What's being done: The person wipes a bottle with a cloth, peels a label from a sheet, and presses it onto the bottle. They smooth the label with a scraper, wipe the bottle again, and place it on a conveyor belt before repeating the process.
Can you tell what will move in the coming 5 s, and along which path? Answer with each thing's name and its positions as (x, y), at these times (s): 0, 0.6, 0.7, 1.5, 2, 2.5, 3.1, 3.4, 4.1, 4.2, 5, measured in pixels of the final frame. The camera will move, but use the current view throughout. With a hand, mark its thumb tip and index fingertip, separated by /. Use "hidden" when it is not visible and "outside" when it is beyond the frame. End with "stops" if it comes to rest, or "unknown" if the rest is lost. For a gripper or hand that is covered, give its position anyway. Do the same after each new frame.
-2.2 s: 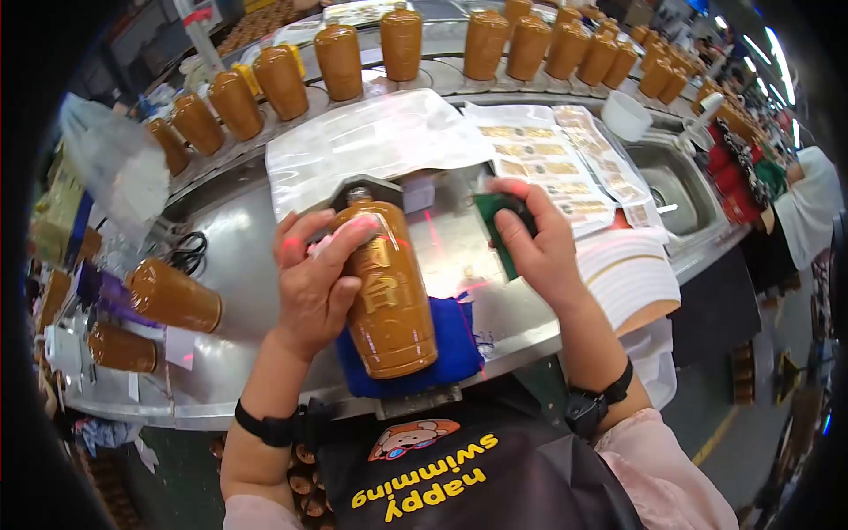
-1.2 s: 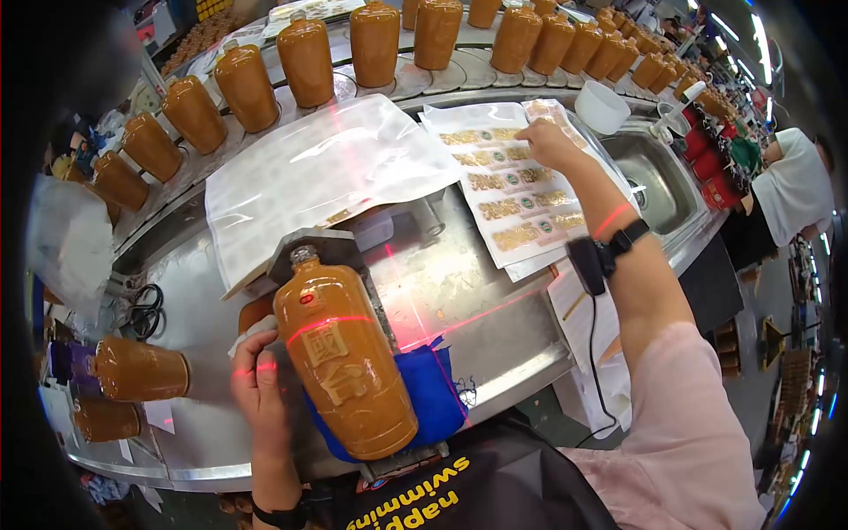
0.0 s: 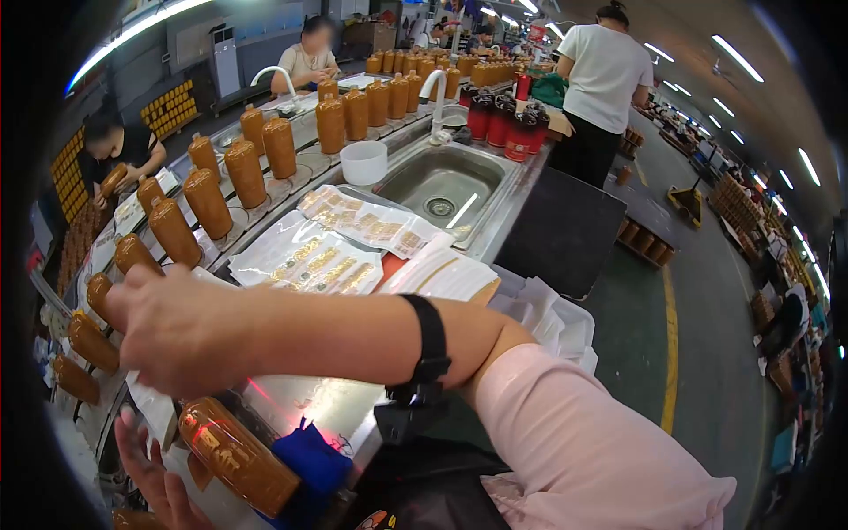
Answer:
gold label with green emblem: (258, 309) (250, 502) (254, 504) (244, 492) stops
left hand: (155, 468)/(125, 423) (248, 504)/(252, 508) (251, 504)/(252, 506) (237, 495)/(239, 500) (237, 493)/(239, 500) (240, 493)/(238, 498) (253, 499)/(214, 469) (240, 495)/(212, 467) (240, 484)/(211, 463) (235, 491)/(210, 462) (253, 503)/(210, 464)
right hand: (157, 388)/(158, 370) (288, 453)/(290, 448) (290, 451)/(295, 450) (287, 445)/(295, 443) (285, 447)/(293, 444) (290, 439)/(291, 435) (274, 479)/(250, 429) (260, 467)/(247, 431) (260, 470)/(249, 435) (260, 472)/(246, 435) (273, 487)/(248, 433)

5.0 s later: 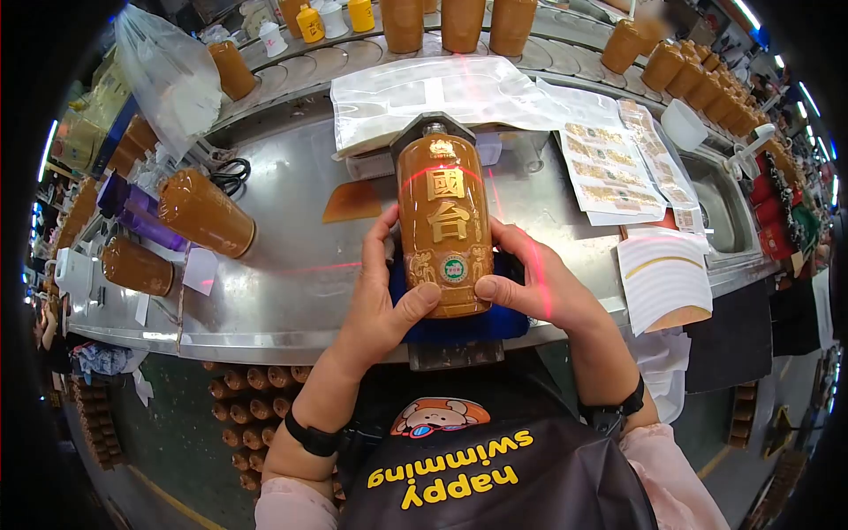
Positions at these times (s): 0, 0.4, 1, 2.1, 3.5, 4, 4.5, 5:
green plastic scraper: hidden hidden hidden hidden (543, 259) (534, 229) (523, 210) (509, 228)
small white wiping cloth: hidden hidden hidden hidden (380, 266) (382, 256) (396, 240) (387, 239)
gold label with green emblem: (453, 269) (452, 268) (459, 264) (461, 265) (438, 267) (434, 268) (447, 268) (453, 272)
left hand: (439, 288)/(398, 207) (445, 322)/(393, 222) (415, 257)/(396, 209) (434, 252)/(402, 206) (464, 323)/(398, 233) (457, 325)/(393, 230) (471, 303)/(442, 243) (445, 290)/(434, 263)
right hand: (475, 292)/(477, 218) (482, 289)/(487, 213) (478, 316)/(471, 251) (477, 315)/(472, 248) (505, 304)/(502, 252) (537, 233)/(525, 197) (512, 217)/(489, 201) (501, 263)/(470, 246)

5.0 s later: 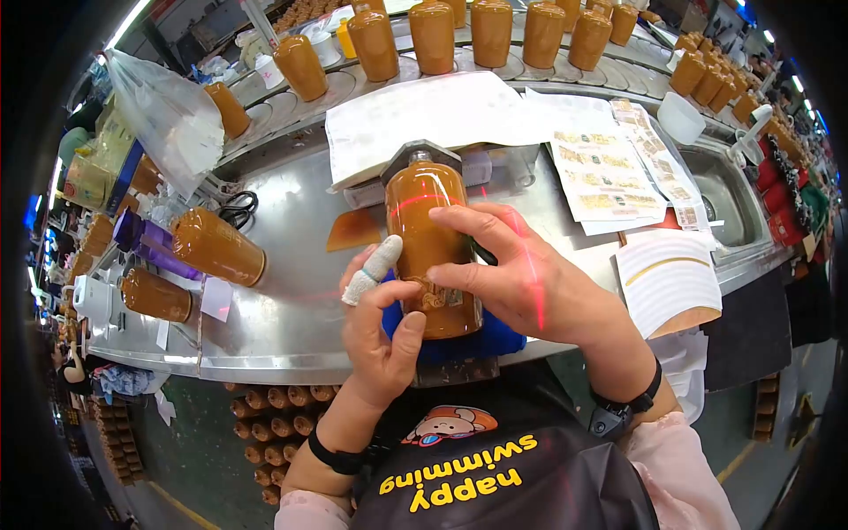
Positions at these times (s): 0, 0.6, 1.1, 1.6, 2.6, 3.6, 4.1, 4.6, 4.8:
green plastic scraper: (485, 252) (538, 238) (499, 288) (467, 286) (486, 217) (449, 366) (419, 359) (489, 288) (467, 269)
small white wiping cloth: (372, 270) (465, 310) (391, 275) (402, 278) (371, 276) (373, 277) (369, 279) (411, 301) (372, 291)
left hand: (429, 314)/(418, 289) (469, 339)/(491, 319) (467, 340)/(416, 263) (463, 335)/(436, 268) (461, 335)/(385, 249) (452, 335)/(382, 255) (449, 336)/(382, 258) (450, 341)/(426, 287) (442, 331)/(387, 269)
right hand: (482, 285)/(447, 272) (524, 251)/(518, 225) (502, 273)/(503, 255) (495, 308)/(490, 292) (474, 229)/(477, 209) (465, 380)/(441, 361) (450, 354)/(422, 336) (486, 280)/(489, 268) (467, 293)/(469, 272)

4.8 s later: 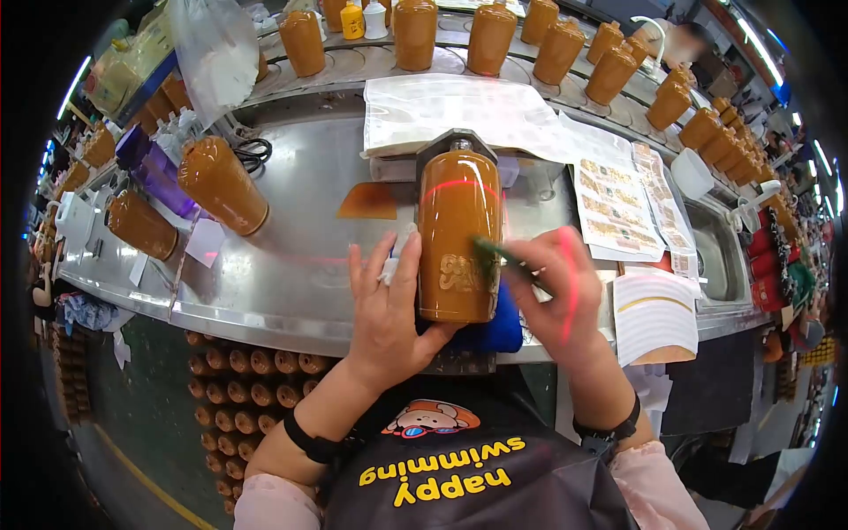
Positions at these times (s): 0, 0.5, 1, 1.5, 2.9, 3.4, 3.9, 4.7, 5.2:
brown ceramic bottle with gold characters: (458, 235) (460, 235) (463, 237) (474, 236) (482, 246) (484, 247) (472, 242) (456, 236) (456, 236)
green plastic scraper: (504, 258) (524, 287) (496, 298) (533, 301) hidden hidden hidden hidden hidden
small white wiping cloth: (395, 262) (388, 266) (443, 306) (434, 300) (435, 253) (439, 258) (397, 272) hidden hidden
gold label with green emblem: (465, 273) (468, 276) (453, 276) (461, 272) (481, 275) (492, 276) (470, 278) (457, 271) (457, 271)
thin gold decal strip: (656, 299) (656, 299) (656, 299) (656, 299) (647, 288) (648, 285) (504, 327) (460, 313) (460, 313)
left hand: (454, 318)/(420, 242) (458, 331)/(411, 246) (471, 356)/(464, 294) (447, 333)/(466, 300) (454, 314)/(436, 257) (454, 318)/(443, 261) (444, 337)/(436, 292) (431, 306)/(411, 274) (436, 305)/(407, 262)
right hand: (497, 281)/(507, 261) (527, 274)/(529, 266) (505, 289)/(505, 280) (539, 296)/(534, 278) (629, 286)/(633, 274) (638, 279)/(640, 276) (528, 335)/(539, 329) (482, 320)/(493, 315) (481, 319)/(492, 314)

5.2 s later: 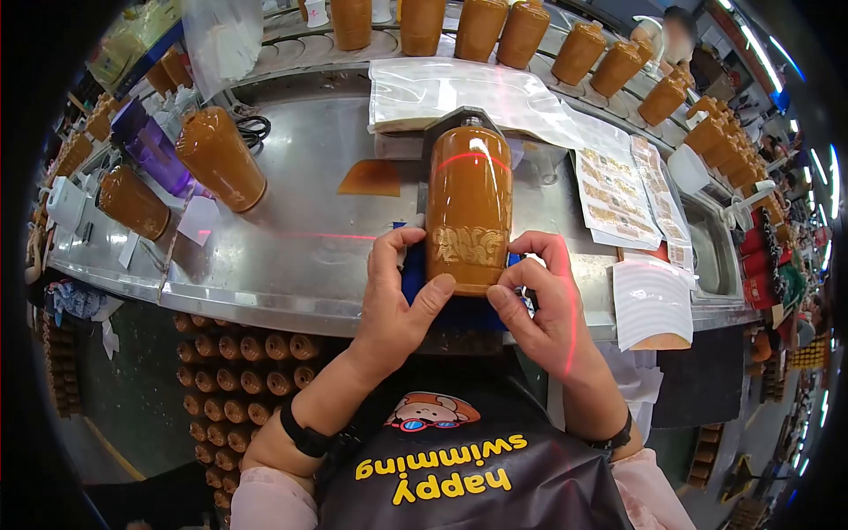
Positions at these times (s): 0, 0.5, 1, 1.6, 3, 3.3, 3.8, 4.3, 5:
green plastic scraper: hidden hidden hidden hidden (531, 293) (532, 294) (529, 291) (542, 292) (559, 293)
gold label with green emblem: (469, 245) (469, 245) (468, 244) (470, 246) (469, 245) (469, 245) (469, 244) (474, 246) (487, 251)
thin gold decal strip: (470, 289) (468, 287) (469, 288) (485, 288) (485, 288) (475, 290) (463, 291) (504, 292) (531, 290)
left hand: (446, 279)/(416, 236) (438, 275)/(418, 236) (444, 278)/(417, 233) (447, 278)/(421, 231) (454, 279)/(419, 230) (443, 275)/(419, 231) (429, 270)/(420, 233) (445, 328)/(461, 325) (449, 321)/(465, 316)
right hand: (493, 294)/(504, 289) (493, 295)/(507, 290) (492, 294)/(506, 289) (503, 294)/(511, 293) (491, 294)/(510, 292) (493, 293)/(510, 293) (491, 293)/(509, 292) (515, 295)/(521, 297) (528, 306)/(533, 299)

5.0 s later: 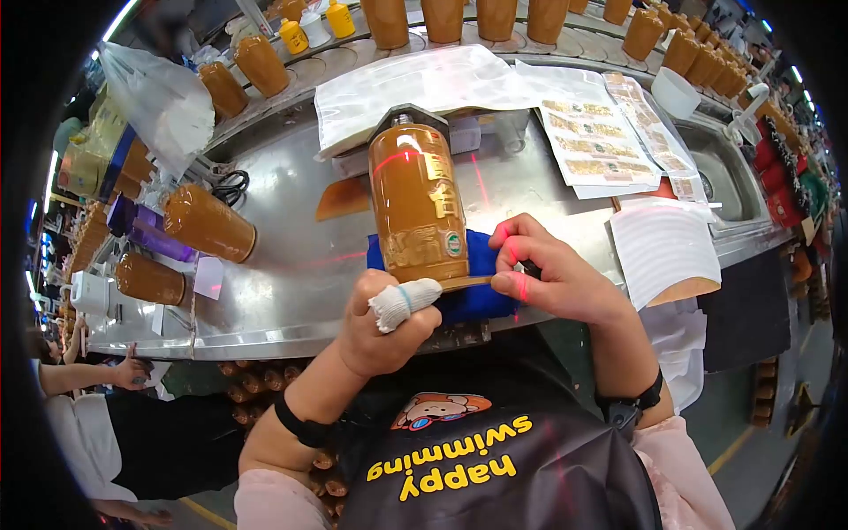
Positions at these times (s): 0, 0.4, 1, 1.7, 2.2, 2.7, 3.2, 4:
small white wiping cloth: (403, 303) (403, 304) (395, 305) (407, 304) (397, 305) (400, 303) (435, 298) (403, 304)
gold label with green emblem: (445, 244) (442, 244) (417, 248) (405, 251) (418, 247) (414, 247) (413, 247) (402, 250)

